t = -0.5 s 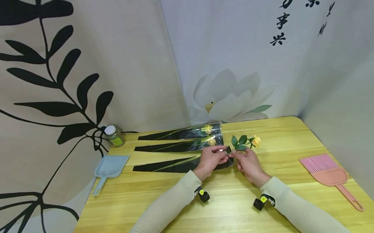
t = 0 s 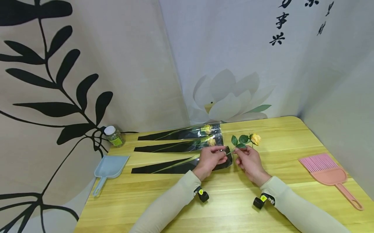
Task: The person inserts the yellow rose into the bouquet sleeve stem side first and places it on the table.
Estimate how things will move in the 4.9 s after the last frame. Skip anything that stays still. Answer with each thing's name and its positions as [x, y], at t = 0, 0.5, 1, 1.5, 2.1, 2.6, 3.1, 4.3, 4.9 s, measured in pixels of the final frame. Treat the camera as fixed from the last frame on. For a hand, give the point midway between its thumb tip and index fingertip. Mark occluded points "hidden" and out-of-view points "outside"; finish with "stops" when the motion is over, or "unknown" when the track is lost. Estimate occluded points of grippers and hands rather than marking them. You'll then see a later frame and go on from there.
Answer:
yellow rose with stem and leaves: [238, 146] [239, 144] [238, 144] [236, 146] [233, 148] [232, 150] [230, 150] [228, 150] [225, 150]
right hand: [233, 148] [235, 146] [237, 145] [236, 148] [232, 150] [230, 153] [228, 154] [231, 149] [226, 153]

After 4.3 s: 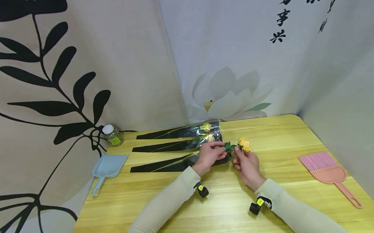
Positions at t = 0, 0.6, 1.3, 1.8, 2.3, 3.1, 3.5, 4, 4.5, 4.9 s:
yellow rose with stem and leaves: [228, 149] [225, 149] [224, 150] [224, 148] [222, 149] [216, 156] [214, 156] [209, 160] [204, 164] [204, 164]
right hand: [231, 148] [225, 152] [222, 154] [226, 149] [229, 146] [227, 154] [224, 155] [220, 157] [218, 161] [218, 161]

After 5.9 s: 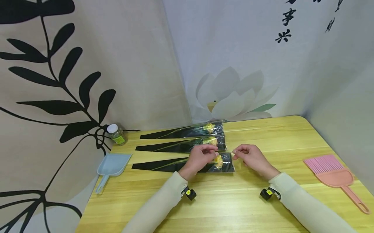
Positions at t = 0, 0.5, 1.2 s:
left hand: [215, 152] [206, 158] [204, 162]

